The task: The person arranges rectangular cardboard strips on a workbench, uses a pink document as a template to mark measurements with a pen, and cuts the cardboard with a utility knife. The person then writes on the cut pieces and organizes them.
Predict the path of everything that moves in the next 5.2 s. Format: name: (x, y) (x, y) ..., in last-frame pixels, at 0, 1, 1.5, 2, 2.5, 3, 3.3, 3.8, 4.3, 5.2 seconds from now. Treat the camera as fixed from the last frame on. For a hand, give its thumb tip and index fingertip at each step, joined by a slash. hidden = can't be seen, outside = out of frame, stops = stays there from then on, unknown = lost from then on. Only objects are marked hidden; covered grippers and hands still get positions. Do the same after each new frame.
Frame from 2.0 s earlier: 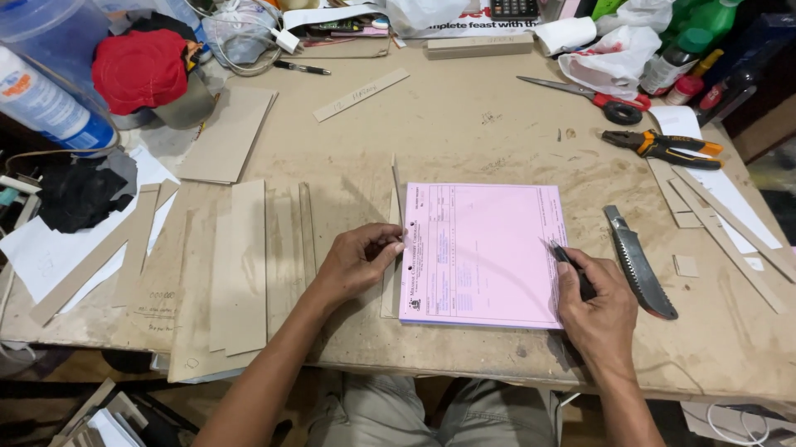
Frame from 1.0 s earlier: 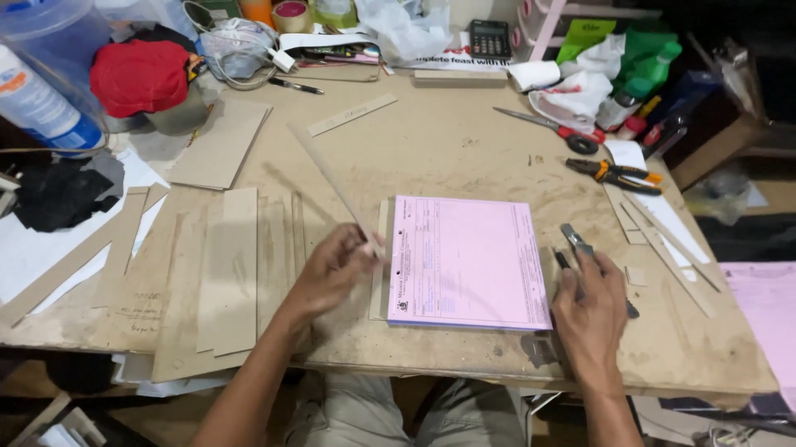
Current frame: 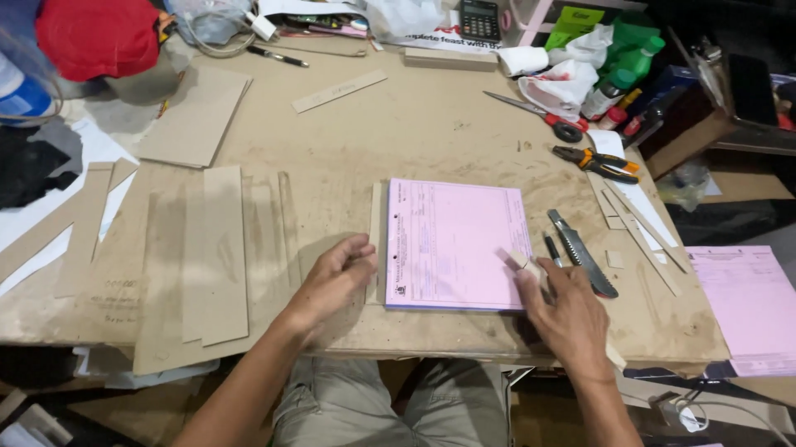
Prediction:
stack of pink documents: (456, 245) (472, 240) (504, 370) outside outside outside outside outside stops
narrow marked cardboard strip: (562, 304) (551, 295) outside outside outside outside outside outside outside (525, 377)
left hand: (376, 260)/(368, 237) (436, 240)/(427, 221) (476, 435)/(437, 365) (419, 398)/(427, 384) (388, 390)/(390, 376) (389, 393)/(388, 383) (372, 407)/(370, 396) (366, 411)/(365, 396) (318, 418)/(325, 400) (378, 410)/(377, 388)
right hand: (519, 280)/(532, 262) (506, 281)/(539, 270) (563, 444)/(596, 433) outside outside outside outside outside outside (529, 392)/(519, 374)

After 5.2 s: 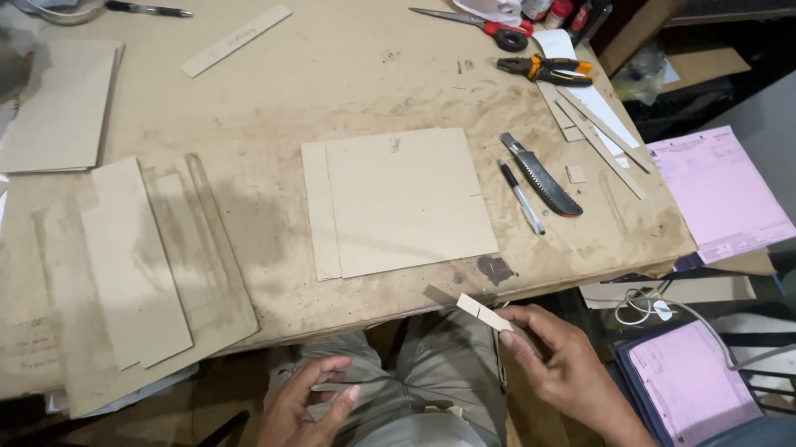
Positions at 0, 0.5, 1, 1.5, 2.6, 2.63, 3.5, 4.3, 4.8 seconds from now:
narrow marked cardboard strip: (500, 323) (497, 262) (508, 249) (511, 246) (518, 238) (519, 240) (468, 240) (464, 232) (461, 236)
stained cardboard cutting mat: (143, 283) (143, 283) (135, 279) (135, 273) (376, 207) stops
long wide cardboard strip: (142, 258) (142, 258) (142, 258) (142, 254) (328, 166) (329, 166) (361, 206) (363, 189) (355, 190)
shorter wide cardboard strip: (109, 286) (109, 286) (109, 286) (106, 278) (388, 203) stops
left hand: (357, 388)/(354, 365) (310, 371)/(306, 349) (174, 294)/(110, 281) (167, 292)/(43, 306) (327, 218)/(293, 206) (325, 218)/(291, 207) (388, 298)/(391, 263) (384, 274)/(384, 247) (389, 278)/(373, 257)
right hand: (505, 338)/(494, 321) (507, 282)/(500, 263) (484, 226)/(485, 212) (483, 226)/(485, 213) (493, 224)/(503, 201) (493, 224)/(502, 199) (426, 252)/(418, 246) (424, 245)/(414, 237) (420, 249)/(410, 241)

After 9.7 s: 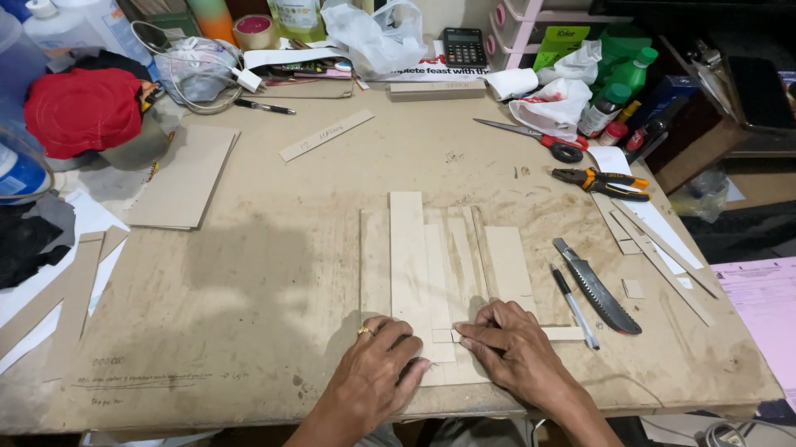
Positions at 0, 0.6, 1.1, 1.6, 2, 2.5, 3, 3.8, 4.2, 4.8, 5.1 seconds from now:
clear pen with black grip: (575, 305) (575, 305) (575, 305) (575, 305) (575, 305) (575, 305) (575, 305) (575, 305) (575, 305) (575, 305) (555, 274)
left hand: (424, 363)/(419, 356) (425, 362)/(418, 353) (425, 363)/(417, 354) (425, 361)/(417, 353) (424, 360)/(417, 354) (425, 361)/(416, 354) (424, 362)/(434, 339) (423, 362)/(434, 338) (422, 362)/(434, 338) (447, 351)/(443, 340) (441, 341)/(444, 340)
right hand: (466, 344)/(452, 329) (466, 343)/(452, 329) (465, 344)/(453, 328) (466, 344)/(453, 326) (467, 344)/(453, 326) (468, 345)/(452, 328) (469, 345)/(452, 327) (468, 343)/(453, 326) (466, 343)/(453, 325) (466, 342)/(456, 326) (544, 300)/(539, 288)

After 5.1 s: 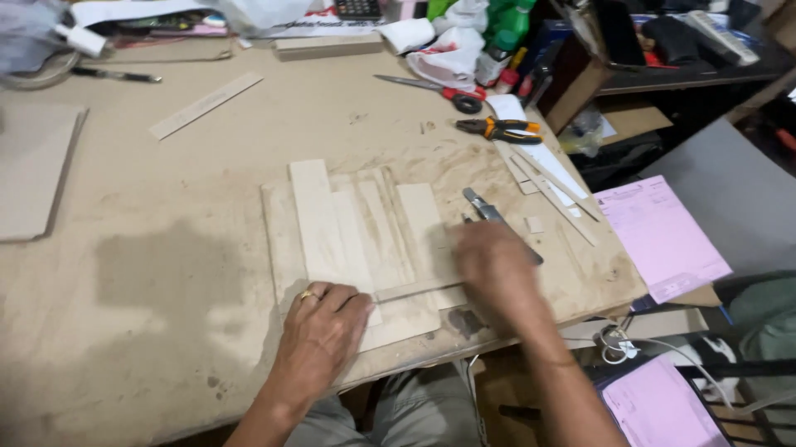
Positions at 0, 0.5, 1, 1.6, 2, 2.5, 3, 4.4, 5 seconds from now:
clear pen with black grip: (468, 223) (516, 265) (436, 351) (419, 337) (420, 337) (420, 336) (422, 336) (460, 189) (460, 189)
left hand: (364, 308)/(367, 306) (358, 303)/(365, 305) (353, 305)/(365, 304) (352, 306)/(365, 305) (355, 305)/(366, 303) (354, 304)/(366, 304) (353, 303)/(365, 304) (362, 310)/(368, 305) (332, 327)/(335, 307)
right hand: (458, 249)/(453, 239) (518, 236)/(508, 218) (402, 330)/(406, 313) (391, 326)/(393, 311) (391, 325)/(393, 311) (391, 325)/(392, 310) (392, 324)/(392, 310) (406, 305)/(401, 292) (408, 302)/(395, 290)

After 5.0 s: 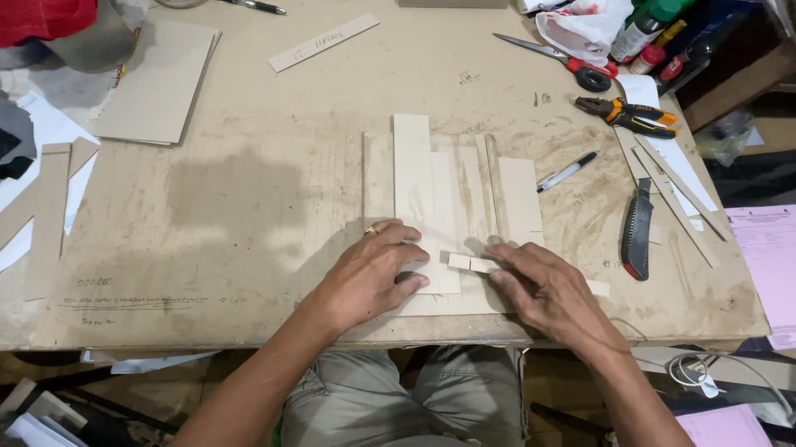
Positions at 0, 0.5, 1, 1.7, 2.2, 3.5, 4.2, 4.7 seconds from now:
narrow marked cardboard strip: (529, 274) (518, 264) (519, 264) (518, 269) (519, 268) (502, 159) stops
left hand: (416, 282)/(422, 264) (422, 296)/(425, 266) (424, 297)/(428, 267) (423, 295)/(427, 266) (423, 294)/(428, 264) (432, 265)/(440, 200) (429, 267)/(436, 203) (428, 272)/(436, 204)
right hand: (497, 276)/(484, 261) (477, 270)/(468, 262) (480, 270)/(469, 263) (477, 277)/(467, 272) (478, 277)/(468, 270) (466, 163)/(459, 154) stops

